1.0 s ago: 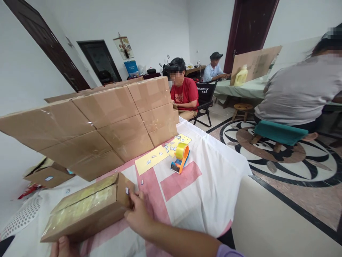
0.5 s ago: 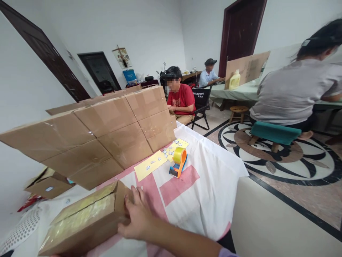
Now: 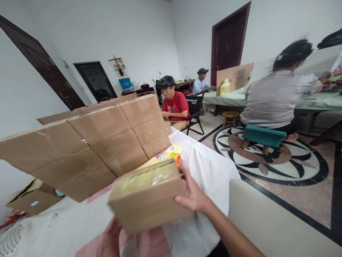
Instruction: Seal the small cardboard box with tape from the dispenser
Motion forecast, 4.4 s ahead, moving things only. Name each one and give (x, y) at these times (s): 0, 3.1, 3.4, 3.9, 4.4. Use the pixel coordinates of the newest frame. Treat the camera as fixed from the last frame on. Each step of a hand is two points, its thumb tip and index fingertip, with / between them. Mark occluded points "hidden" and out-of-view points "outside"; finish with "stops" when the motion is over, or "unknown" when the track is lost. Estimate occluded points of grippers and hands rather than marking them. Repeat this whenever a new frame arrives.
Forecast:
small sealed cardboard box: (150, 196) (171, 121) (171, 121) hidden hidden
small cardboard box with open, torn flaps: (35, 198) outside (110, 222) (99, 223) (84, 248)
left hand: (120, 221)/(127, 209) outside (63, 236)/(54, 233) (86, 233)/(82, 228) (79, 251)/(84, 250)
right hand: (173, 201)/(178, 162) (110, 226)/(107, 188) (129, 197)/(127, 197) (128, 206)/(112, 211) (126, 210)/(110, 216)

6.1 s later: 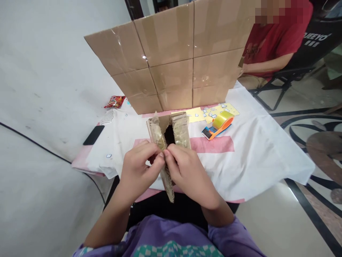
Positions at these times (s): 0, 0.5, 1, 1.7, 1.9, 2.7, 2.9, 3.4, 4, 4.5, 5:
small cardboard box with open, torn flaps: (170, 139) (172, 139) (171, 139) (175, 144) (176, 146) (177, 154) (176, 156) (173, 155) (171, 157) (184, 139) (159, 129)
strip of old tape with cardboard backing: (159, 143) (162, 143) (161, 141) (169, 145) (168, 141) (165, 142) (166, 141) (159, 128) (144, 131) (90, 132) (93, 164)
left hand: (160, 152)/(158, 163) (156, 149)/(154, 160) (163, 148)/(156, 163) (163, 154)/(165, 159) (162, 151)/(163, 153) (153, 139)/(153, 142) (154, 137)/(153, 140) (149, 128)/(145, 125) (138, 132)/(132, 125) (83, 136)/(82, 146) (54, 165)/(87, 154)
right hand: (165, 152)/(167, 165) (167, 149)/(171, 161) (166, 152)/(175, 164) (161, 158)/(172, 161) (169, 149)/(174, 164) (175, 144)/(181, 158) (177, 141)/(184, 156) (179, 144)/(187, 156) (181, 148)/(187, 160) (206, 135)/(210, 148) (157, 117)/(160, 127)

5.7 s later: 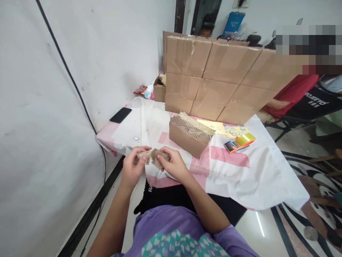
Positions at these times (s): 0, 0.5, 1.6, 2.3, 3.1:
strip of old tape with cardboard backing: (152, 156) (162, 165) (157, 181) (158, 182) (162, 180)
left hand: (147, 154)/(146, 154) (159, 167)/(162, 163) (156, 175)/(157, 174) (156, 175)/(157, 174) (158, 179)/(159, 174)
right hand: (156, 157)/(155, 158) (164, 157)/(164, 160) (158, 173)/(156, 175) (160, 176)/(158, 174) (165, 174)/(160, 175)

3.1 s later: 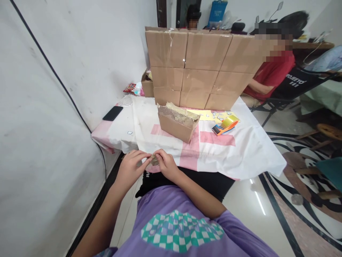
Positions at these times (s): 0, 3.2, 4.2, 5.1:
strip of old tape with cardboard backing: (154, 161) (128, 178) hidden hidden
left hand: (150, 160)/(151, 156) (128, 176)/(129, 177) unknown
right hand: (156, 156)/(152, 157) (160, 156)/(163, 163) (157, 154)/(158, 158) (199, 114)/(196, 116)

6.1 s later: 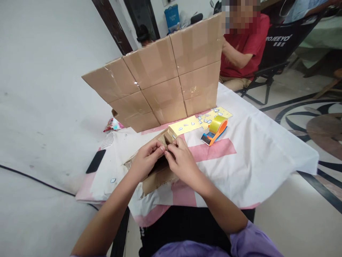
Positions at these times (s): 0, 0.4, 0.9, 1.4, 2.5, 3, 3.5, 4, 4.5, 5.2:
small cardboard box with open, torn flaps: (156, 164) (160, 160) (161, 156) (162, 153) (180, 142) (178, 152) (169, 151) (161, 150) (166, 150) (163, 150)
small scrap of clear tape: (165, 146) (158, 138) (115, 134) hidden hidden hidden hidden hidden hidden hidden
strip of old yellowish tape: hidden (158, 151) (158, 149) (160, 145) (163, 138) (166, 143) (153, 140) (148, 147) (156, 147) (159, 154)
left hand: (166, 146)/(163, 153) (154, 135)/(151, 140) (118, 131)/(116, 140) (105, 160)/(111, 157) unknown
right hand: (165, 151)/(165, 155) (170, 147)/(172, 157) (178, 142)/(184, 152) (180, 139)/(183, 149) (167, 140)/(170, 144) (170, 135)/(173, 141) (156, 143)/(166, 140) (157, 140)/(164, 138) (142, 169)/(147, 159) (163, 177)/(158, 180)

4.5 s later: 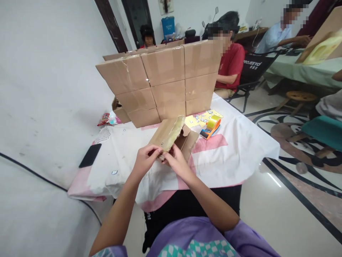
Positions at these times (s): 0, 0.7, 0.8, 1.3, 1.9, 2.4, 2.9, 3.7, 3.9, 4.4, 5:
small cardboard box with open, torn flaps: (174, 141) (173, 142) (173, 143) (179, 152) (180, 155) (178, 156) (171, 168) (176, 168) (175, 172) (178, 174) (177, 169)
strip of old yellowish tape: (172, 134) (177, 139) (175, 139) (176, 143) (175, 145) (177, 143) (172, 147) (166, 150) (163, 147) (170, 147) (167, 154)
left hand: (161, 150)/(162, 152) (167, 148)/(165, 152) (166, 147)/(163, 152) (165, 150)/(163, 152) (169, 153)/(167, 157) (171, 158)/(168, 159) (172, 157)/(170, 163) (159, 147)/(157, 150) (155, 144)/(154, 145) (174, 157)/(167, 142) (170, 145)/(164, 153)
right hand: (162, 151)/(163, 145) (178, 159)/(174, 162) (178, 159)/(174, 163) (177, 153)/(177, 161) (178, 159)/(180, 168) (179, 158)/(180, 164) (177, 154)/(178, 161) (185, 159)/(186, 167) (185, 160)/(188, 169) (177, 148)/(177, 153) (179, 148)/(177, 152)

